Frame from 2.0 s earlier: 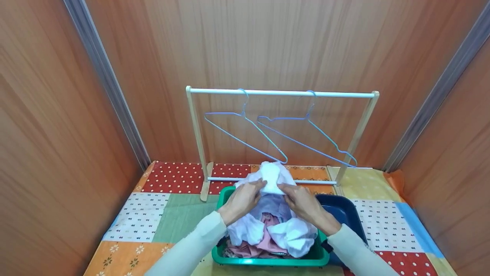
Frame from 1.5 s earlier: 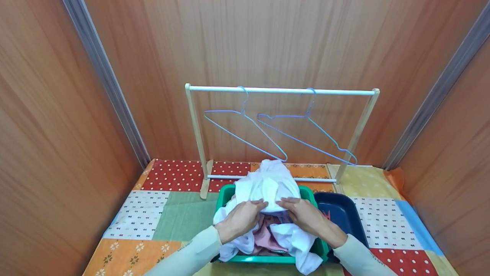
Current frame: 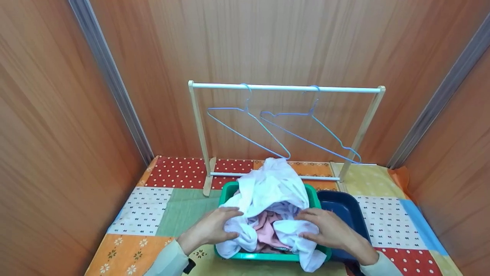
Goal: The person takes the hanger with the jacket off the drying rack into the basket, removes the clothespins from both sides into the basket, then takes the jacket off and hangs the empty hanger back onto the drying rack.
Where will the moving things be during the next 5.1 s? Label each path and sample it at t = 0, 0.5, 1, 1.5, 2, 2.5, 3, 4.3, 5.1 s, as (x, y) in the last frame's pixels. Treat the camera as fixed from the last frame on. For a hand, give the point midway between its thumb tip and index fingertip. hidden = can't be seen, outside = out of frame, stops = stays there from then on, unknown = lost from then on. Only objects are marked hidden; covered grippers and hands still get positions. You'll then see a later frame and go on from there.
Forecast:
white jacket: (271, 201) (272, 201) (271, 198) (271, 199) (271, 198) (270, 199) (271, 198) (270, 200) (267, 211)
left hand: (239, 224) (240, 237) (242, 223) (245, 237) (243, 224) (242, 189) (248, 179) (250, 180) (248, 234)
right hand: (293, 228) (294, 242) (289, 218) (277, 240) (279, 234) (293, 193) (291, 177) (288, 176) (285, 231)

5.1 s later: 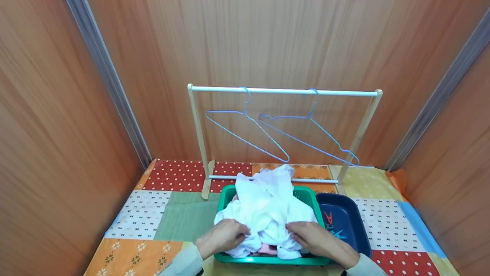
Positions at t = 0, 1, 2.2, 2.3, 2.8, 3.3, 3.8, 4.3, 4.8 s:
left hand: (247, 238) (244, 201) (245, 196) (245, 194) (245, 191) (246, 214) (250, 239) (255, 243) (250, 213)
right hand: (284, 234) (287, 206) (284, 187) (285, 185) (292, 183) (293, 201) (283, 233) (281, 236) (290, 216)

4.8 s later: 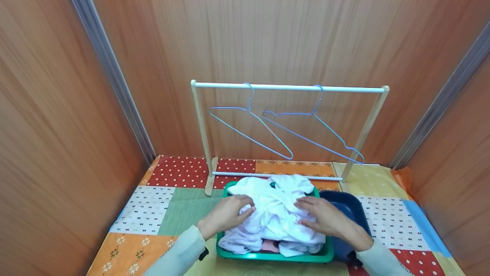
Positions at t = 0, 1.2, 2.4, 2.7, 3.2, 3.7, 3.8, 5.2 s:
white jacket: (273, 214) (272, 216) (275, 221) (275, 223) (273, 223) (274, 222) (274, 219) (272, 227)
left hand: (253, 210) (248, 195) (248, 206) (252, 215) (255, 230) (253, 211) (251, 203) (258, 217)
right hand: (293, 213) (284, 187) (291, 195) (283, 210) (281, 217) (283, 208) (283, 202) (270, 210)

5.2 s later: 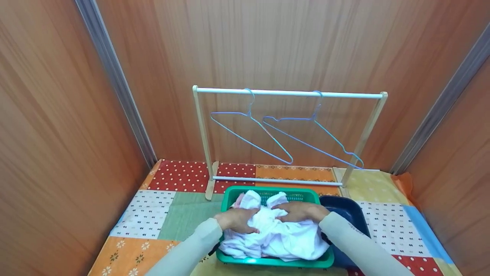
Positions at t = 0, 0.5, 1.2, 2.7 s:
left hand: (258, 221) (256, 214) (259, 238) (260, 241)
right hand: (270, 215) (279, 205) (285, 234) (281, 244)

